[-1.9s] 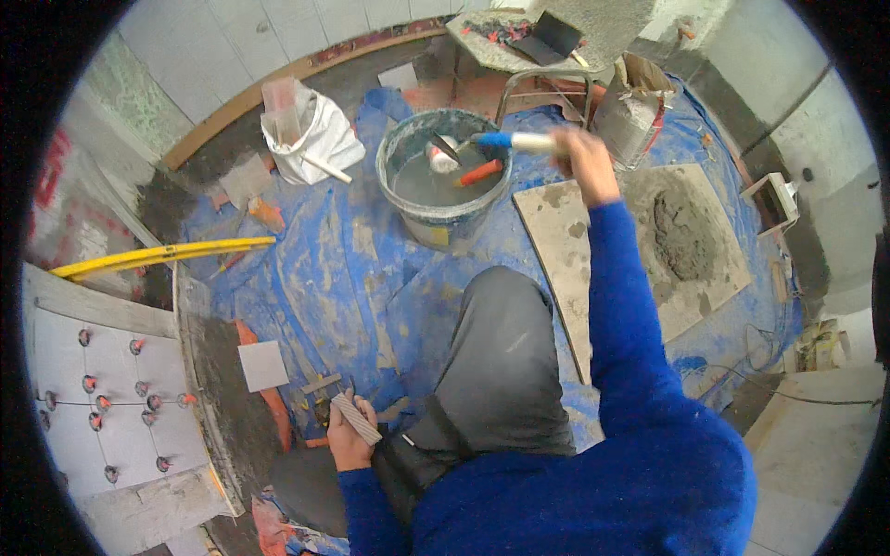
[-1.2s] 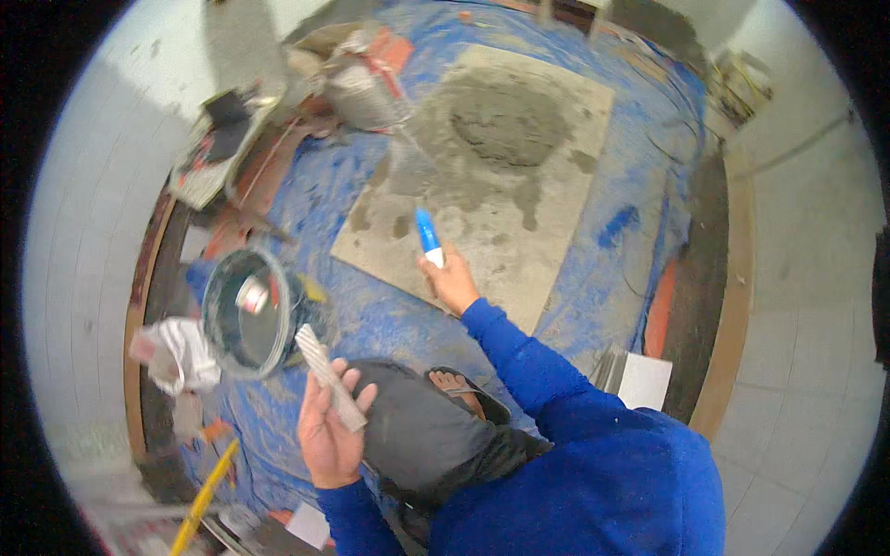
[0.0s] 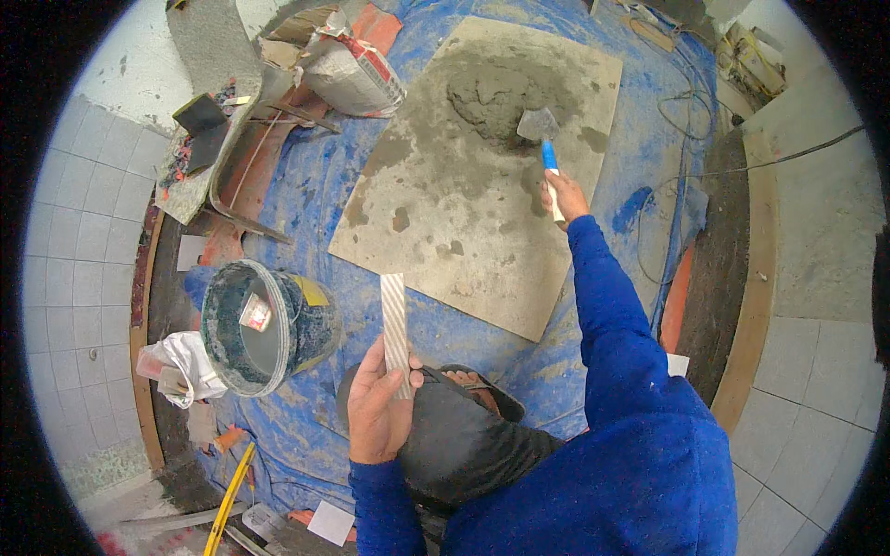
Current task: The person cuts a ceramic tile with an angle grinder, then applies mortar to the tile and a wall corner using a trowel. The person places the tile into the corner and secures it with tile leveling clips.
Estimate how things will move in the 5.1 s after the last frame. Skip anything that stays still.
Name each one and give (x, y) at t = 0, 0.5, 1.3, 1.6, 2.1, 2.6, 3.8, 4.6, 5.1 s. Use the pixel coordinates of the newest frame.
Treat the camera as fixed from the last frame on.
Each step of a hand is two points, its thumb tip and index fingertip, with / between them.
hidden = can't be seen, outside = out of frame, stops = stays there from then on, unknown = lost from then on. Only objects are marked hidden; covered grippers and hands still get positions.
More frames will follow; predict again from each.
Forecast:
trowel with blue and white handle: (547, 145) (385, 268) (321, 489) (317, 465) (330, 452) (346, 408) (532, 168) (542, 229) (564, 139)
narrow cut tile strip: (395, 334) (271, 445) outside outside (248, 541) (218, 467) (413, 203) (437, 195) (450, 186)
left hand: (398, 374)/(397, 332) (277, 478)/(272, 431) outside outside/(246, 542) outside/(237, 528) (218, 495)/(210, 448) (402, 211)/(410, 190) (432, 213)/(428, 188) (438, 204)/(441, 183)
right hand: (547, 171)/(546, 179) (445, 363)/(427, 301) (381, 499)/(344, 485) (378, 477)/(345, 465) (390, 465)/(357, 453) (394, 469)/(374, 422) (529, 201)/(539, 182) (587, 272)/(586, 232) (585, 184)/(590, 161)

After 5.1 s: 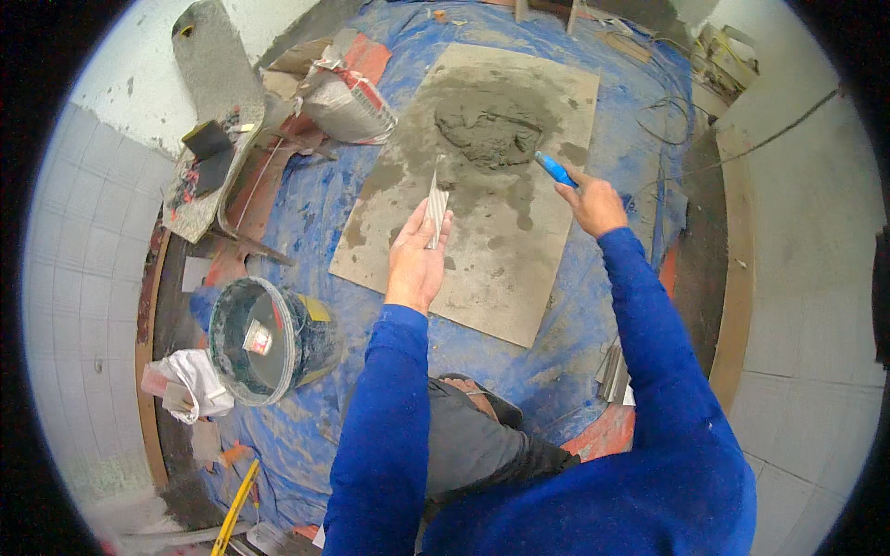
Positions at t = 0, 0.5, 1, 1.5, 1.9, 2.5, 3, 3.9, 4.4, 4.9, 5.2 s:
trowel with blue and white handle: (538, 154) (496, 228) (482, 253) (491, 250) (547, 199) (520, 173) (521, 225) (524, 234) (512, 181) (499, 244) (468, 265)
narrow cut tile strip: (438, 203) (427, 218) (422, 213) (429, 220) (423, 215) (420, 211) (419, 207) (397, 201) (404, 198) (392, 201) (401, 205)
left hand: (428, 218)/(430, 201) (417, 226)/(423, 210) (412, 224)/(415, 205) (421, 227)/(422, 209) (419, 227)/(417, 207) (414, 227)/(412, 206) (396, 215)/(408, 204) (378, 220)/(382, 209) (382, 220)/(390, 209) (372, 220)/(384, 212) (378, 217)/(392, 207)
right hand: (560, 193)/(564, 172) (512, 273)/(507, 263) (496, 300)/(505, 269) (508, 296)/(515, 267) (540, 201)/(539, 212) (517, 176)/(515, 185) (520, 271)/(526, 244) (519, 265)/(522, 253) (511, 180)/(509, 187) (502, 282)/(507, 252) (479, 301)/(484, 270)

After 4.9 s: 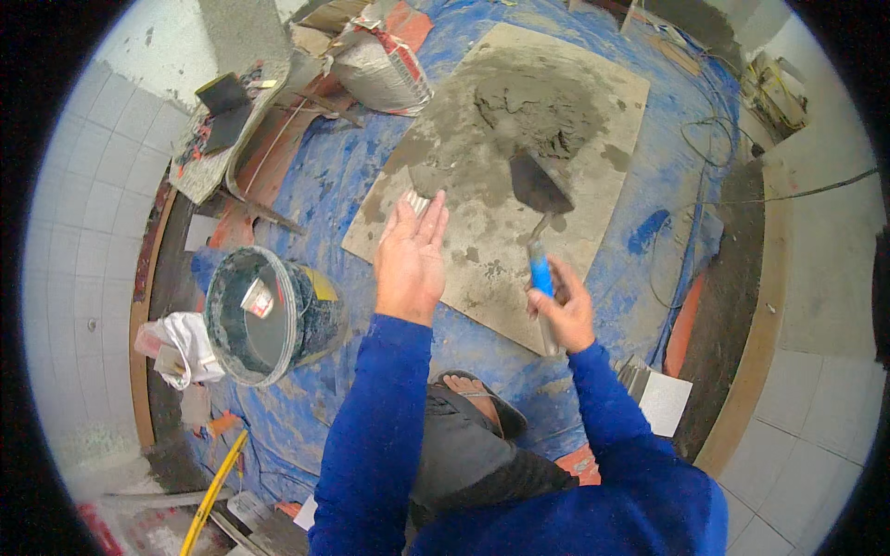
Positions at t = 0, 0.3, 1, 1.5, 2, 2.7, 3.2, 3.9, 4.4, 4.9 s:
trowel with blue and white handle: (535, 247) (498, 266) (516, 286) (540, 229) (537, 181) (567, 144) (569, 194) (537, 242) (527, 257) (572, 219)
narrow cut tile strip: (424, 183) (435, 190) (420, 183) (424, 180) (427, 195) (446, 189) (449, 191) (441, 175) (441, 173) (418, 176)
left hand: (399, 203)/(412, 194) (407, 202)/(423, 190) (390, 210)/(413, 196) (393, 203)/(404, 189) (407, 203)/(414, 190) (413, 211)/(425, 196) (404, 219)/(414, 215) (384, 212)/(411, 205) (385, 214)/(408, 203) (376, 219)/(387, 210)
right hand: (534, 290)/(542, 258) (506, 308)/(516, 275) (522, 325)/(529, 293) (549, 277)/(560, 236) (623, 211)/(578, 179) (634, 178)/(614, 146) (618, 239)/(605, 196) (556, 279)/(558, 246) (557, 282)/(539, 291) (574, 243)/(561, 257)

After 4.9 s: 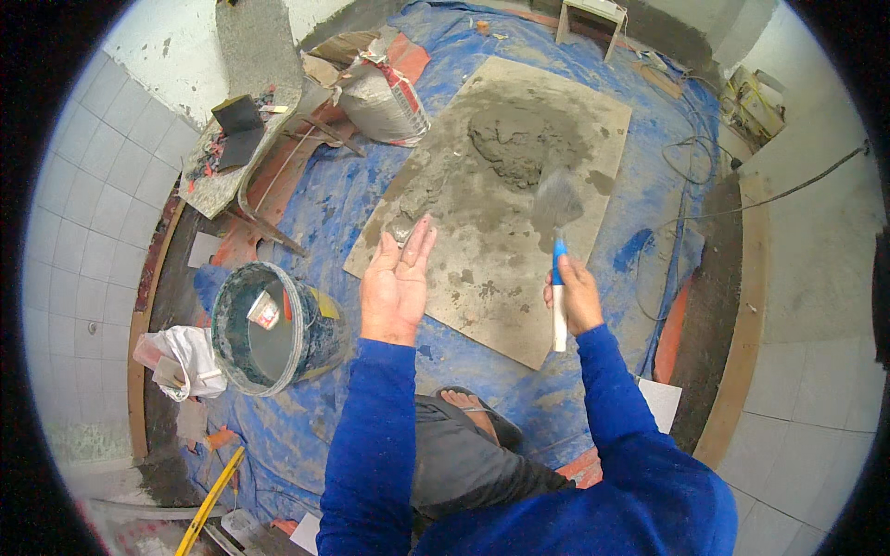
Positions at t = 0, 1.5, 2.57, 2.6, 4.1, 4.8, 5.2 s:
trowel with blue and white handle: (559, 239) outside hidden hidden hidden hidden hidden
narrow cut tile strip: (421, 199) outside outside outside outside stops
left hand: (385, 234)/(393, 229) outside outside outside outside stops
right hand: (560, 259)/(550, 273) outside outside outside outside outside outside

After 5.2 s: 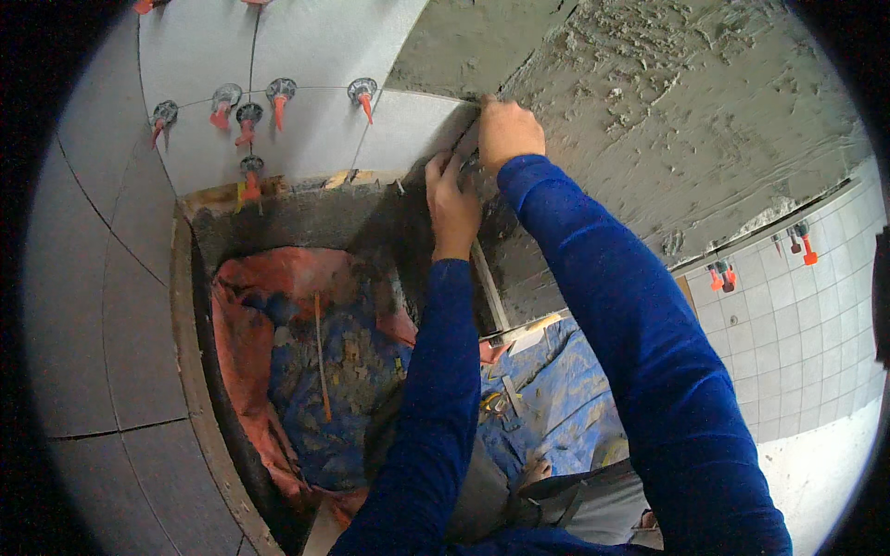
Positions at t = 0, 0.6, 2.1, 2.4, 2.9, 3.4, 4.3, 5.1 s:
narrow cut tile strip: (470, 139) (463, 146) (476, 142) (462, 139) stops
left hand: (462, 178)/(453, 153) (451, 188)/(443, 176) (462, 126)/(465, 108) (466, 119)/(475, 96) (460, 114)/(461, 93) (457, 100)/(458, 92) (464, 94)/(451, 76) (423, 168)/(448, 142)
right hand: (488, 121)/(492, 116) (489, 119)/(488, 116) (557, 457)/(560, 443) (564, 457)/(565, 442) (566, 459)/(567, 444) (566, 456)/(567, 441) (564, 457)/(565, 442) (554, 458)/(553, 443)

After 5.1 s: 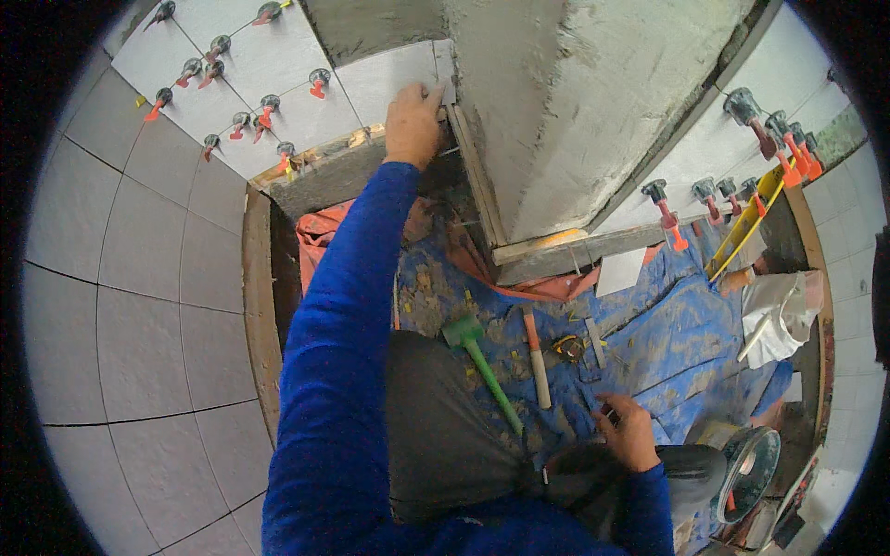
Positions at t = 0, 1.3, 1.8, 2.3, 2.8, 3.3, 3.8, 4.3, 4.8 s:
left hand: (429, 109)/(443, 80) (393, 212)/(400, 205) (471, 275)/(476, 259) (539, 348)/(545, 338) (652, 335)/(648, 324) (740, 449)/(738, 443) (712, 436)/(714, 432) (732, 477)/(734, 476) (670, 378)/(665, 367)
right hand: (597, 418)/(601, 399) (595, 435)/(603, 414) (615, 457)/(625, 437) (629, 462)/(639, 442) (744, 494)/(743, 492) (727, 482)/(726, 485) (726, 478)/(727, 480) (725, 485)/(724, 487) (731, 474)/(735, 478)

